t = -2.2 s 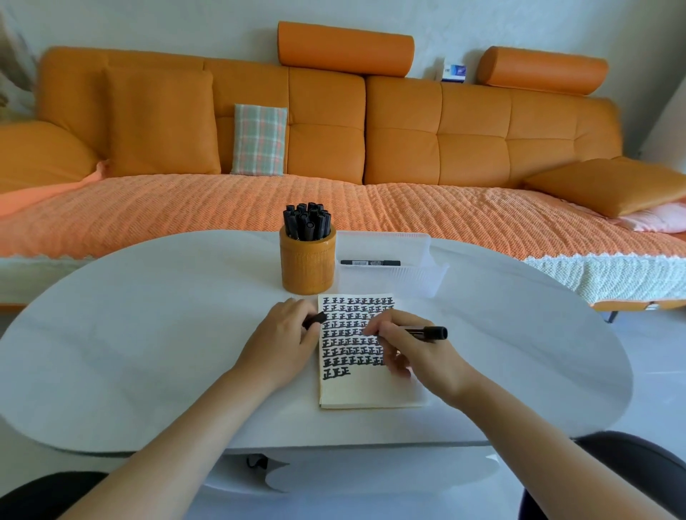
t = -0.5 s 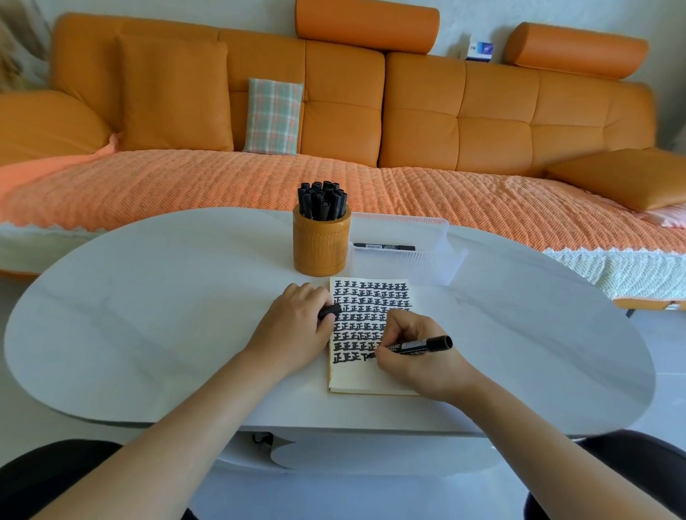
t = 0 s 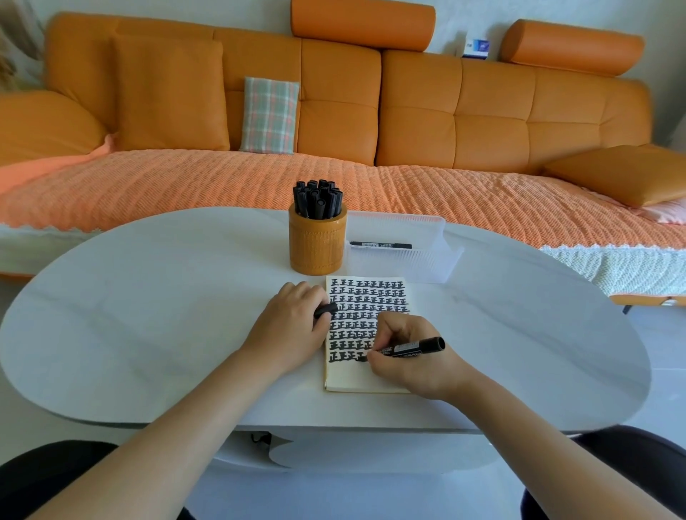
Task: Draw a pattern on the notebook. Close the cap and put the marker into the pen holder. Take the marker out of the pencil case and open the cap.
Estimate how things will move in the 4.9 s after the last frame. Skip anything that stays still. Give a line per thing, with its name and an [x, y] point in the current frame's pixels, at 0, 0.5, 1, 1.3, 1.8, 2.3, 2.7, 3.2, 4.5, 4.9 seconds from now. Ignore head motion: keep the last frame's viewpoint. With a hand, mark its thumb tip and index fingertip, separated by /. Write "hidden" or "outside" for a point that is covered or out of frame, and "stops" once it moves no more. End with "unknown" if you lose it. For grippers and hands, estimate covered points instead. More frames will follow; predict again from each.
black marker: [405, 350] [414, 309] [398, 289] [392, 291] [377, 302] [374, 286] [366, 244] [352, 178] hidden hidden
black marker cap: [326, 310] [325, 305] [340, 288] [343, 286] [349, 297] [361, 283] [346, 236] [369, 151] hidden hidden
left hand: [327, 309]/[325, 309] [329, 304]/[326, 302] [339, 292]/[343, 280] [341, 289]/[346, 279] [351, 295]/[357, 290] [357, 283]/[363, 277] [340, 240]/[347, 221] [322, 205]/[308, 177] [329, 204]/[304, 164] [323, 215]/[289, 168]
right hand: [372, 356]/[388, 355] [386, 312]/[385, 304] [398, 283]/[393, 275] [398, 290]/[386, 285] [381, 302]/[369, 292] [376, 287]/[377, 304] [362, 242]/[354, 245] [358, 170]/[355, 169] [338, 204]/[328, 173] [343, 202]/[338, 166]

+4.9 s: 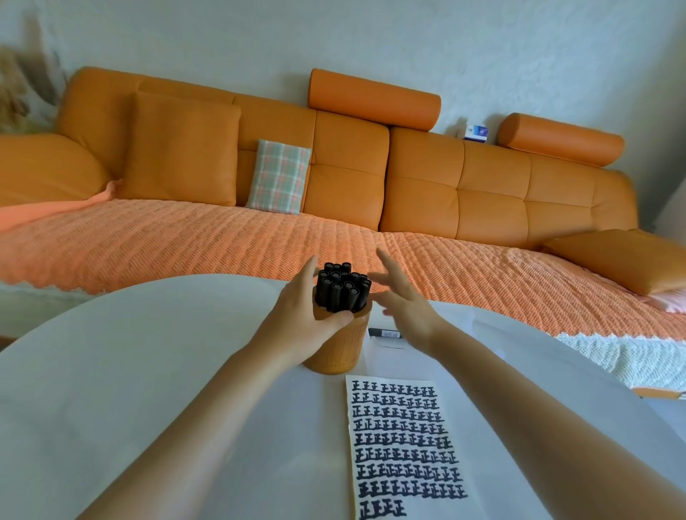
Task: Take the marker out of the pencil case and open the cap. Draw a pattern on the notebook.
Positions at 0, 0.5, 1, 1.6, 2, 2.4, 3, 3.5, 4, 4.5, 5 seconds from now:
black marker: [392, 335] [397, 334] [423, 313] [408, 406] [397, 404] [394, 407] [413, 415] [468, 453] [461, 483] [456, 491] [460, 490]
black marker cap: [375, 332] [376, 333] [401, 292] [402, 419] [387, 411] [388, 412] [369, 399] [346, 417] [351, 427] stops
left hand: [352, 310]/[316, 252] [340, 395]/[340, 384] [341, 402]/[342, 391] [366, 391]/[369, 374] [405, 425]/[408, 403] [403, 417]/[403, 407] [376, 407]/[375, 399] [357, 423]/[349, 421] [358, 432]/[349, 431] stops
right hand: [374, 295]/[369, 253] [420, 329]/[396, 325] [427, 311]/[404, 308] [416, 420]/[421, 414] [411, 421]/[401, 402] [415, 420]/[408, 419] [439, 422]/[418, 410] [443, 464]/[435, 466] [428, 505]/[452, 513] [434, 512]/[460, 518] [434, 515]/[455, 518]

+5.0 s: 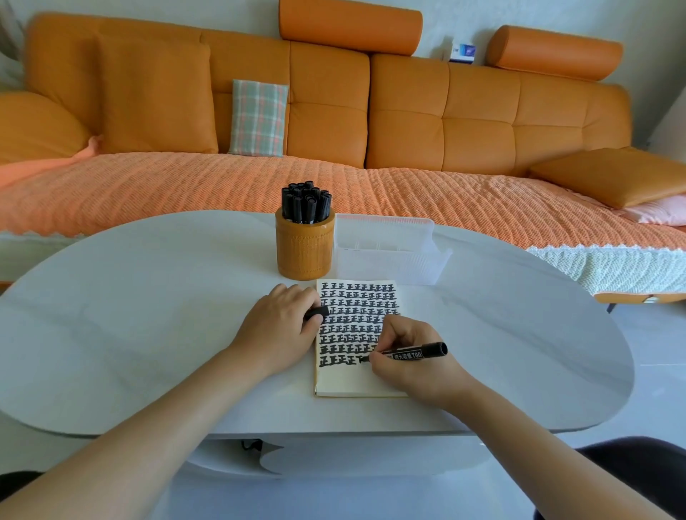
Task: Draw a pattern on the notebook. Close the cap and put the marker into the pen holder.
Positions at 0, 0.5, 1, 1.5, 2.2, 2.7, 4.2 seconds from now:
black marker: [407, 353] [405, 356] [412, 329] [396, 292] [371, 309] [364, 301] [325, 198]
black marker cap: [317, 312] [317, 312] [317, 312] [327, 294] [338, 304] [347, 297] [326, 194]
left hand: [318, 312]/[314, 311] [319, 311]/[315, 311] [321, 310]/[317, 308] [329, 299]/[330, 289] [342, 305]/[346, 299] [342, 298]/[345, 293] [317, 204]/[296, 164]
right hand: [375, 358]/[390, 357] [369, 359]/[386, 362] [379, 334]/[386, 332] [395, 288]/[388, 285] [370, 316]/[362, 302] [362, 303]/[370, 321] [326, 202]/[317, 171]

